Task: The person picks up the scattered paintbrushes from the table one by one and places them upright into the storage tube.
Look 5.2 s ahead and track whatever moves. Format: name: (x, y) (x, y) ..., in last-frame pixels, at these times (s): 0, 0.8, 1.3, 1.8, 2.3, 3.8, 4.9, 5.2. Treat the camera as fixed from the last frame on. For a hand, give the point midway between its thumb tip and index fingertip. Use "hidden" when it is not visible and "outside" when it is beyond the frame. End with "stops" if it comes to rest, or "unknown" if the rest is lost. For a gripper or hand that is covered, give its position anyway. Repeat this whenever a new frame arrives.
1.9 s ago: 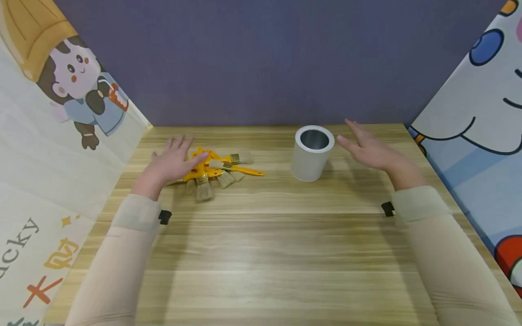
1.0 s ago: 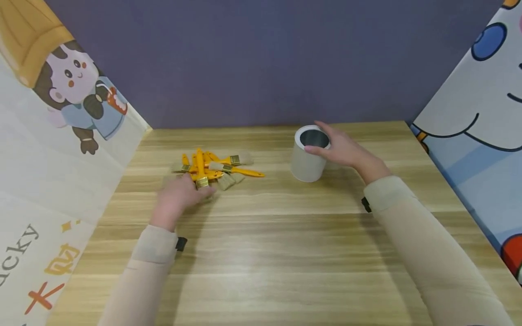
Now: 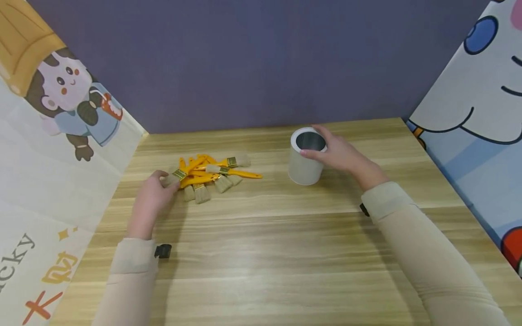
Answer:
yellow-handled paintbrush: (184, 170) (182, 169) (179, 167) (182, 148) (197, 160) (270, 105) (320, 142) (321, 142)
left hand: (172, 179) (177, 179) (173, 172) (173, 147) (191, 160) (274, 98) (326, 140) (328, 145)
right hand: (310, 137) (309, 136) (310, 137) (309, 137) (309, 137) (311, 138) (309, 143) (308, 147)

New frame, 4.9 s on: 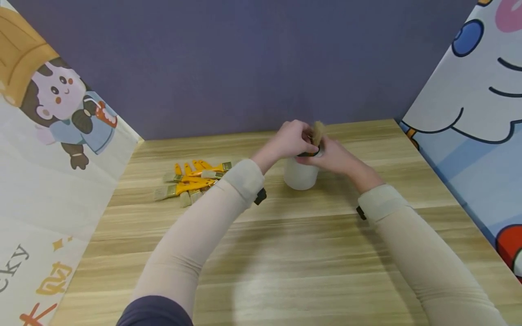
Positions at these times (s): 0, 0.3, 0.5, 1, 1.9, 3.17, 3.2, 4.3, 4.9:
yellow-handled paintbrush: (182, 188) (182, 188) (182, 188) (182, 188) (182, 188) (177, 183) (176, 182) (223, 114) (300, 113)
left hand: (321, 143) (322, 147) (323, 146) (303, 129) (186, 172) (166, 184) (165, 183) (224, 109) (303, 107)

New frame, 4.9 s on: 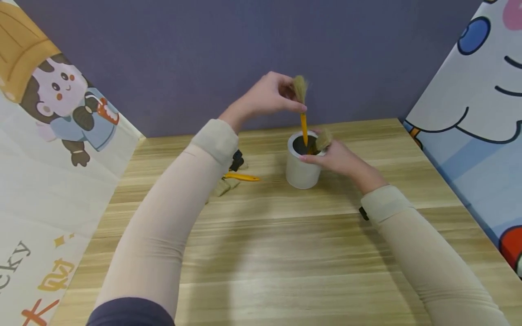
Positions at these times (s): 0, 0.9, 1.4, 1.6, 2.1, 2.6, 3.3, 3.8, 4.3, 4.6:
yellow-handled paintbrush: (303, 111) (308, 140) stops
left hand: (306, 105) (313, 133) (311, 131) (305, 126) (259, 115) (199, 131) (178, 170) (178, 179) (179, 179) (173, 172)

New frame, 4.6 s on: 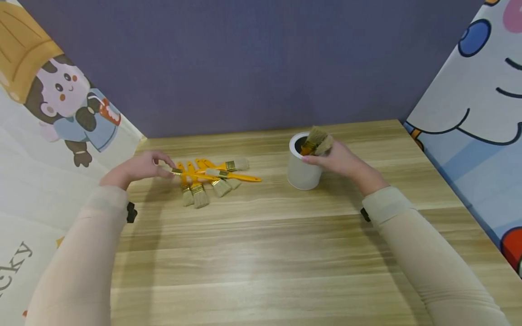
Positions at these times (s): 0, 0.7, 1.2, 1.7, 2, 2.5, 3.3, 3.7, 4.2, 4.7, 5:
yellow-handled paintbrush: (185, 173) (202, 116) (286, 109) (300, 134) (297, 141) (299, 143) (310, 141) (312, 142) (308, 141) (297, 145) (297, 145)
left hand: (176, 172) (202, 113) (286, 103) (305, 131) (302, 139) (303, 142) (318, 143) (319, 145) (313, 138) (289, 134) (291, 140)

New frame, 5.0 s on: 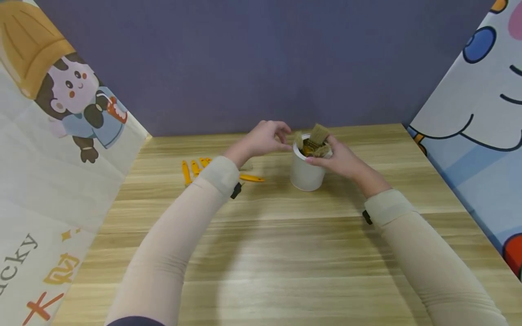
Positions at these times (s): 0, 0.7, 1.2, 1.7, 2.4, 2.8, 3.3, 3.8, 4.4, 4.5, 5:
yellow-handled paintbrush: (301, 146) (313, 143) (304, 153) stops
yellow-handled paintbrush: (248, 178) (248, 178) (248, 178) (248, 178) (248, 178) (248, 178) (215, 189) (212, 191) (199, 162) (212, 147) (290, 110)
left hand: (296, 141) (326, 151) (307, 128) (250, 133) (214, 173) (215, 176) (226, 179) (222, 181) (229, 143) (238, 131) (297, 101)

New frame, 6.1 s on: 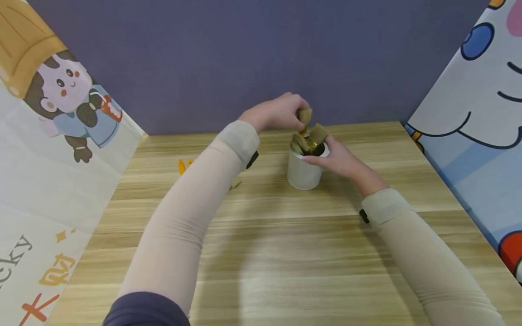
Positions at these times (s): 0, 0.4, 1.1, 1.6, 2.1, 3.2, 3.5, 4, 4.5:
yellow-handled paintbrush: (304, 127) (306, 131) (305, 130) (307, 134) stops
left hand: (303, 123) (308, 130) (312, 125) (312, 131) (314, 131) (233, 131) (235, 156) (235, 165) (236, 167)

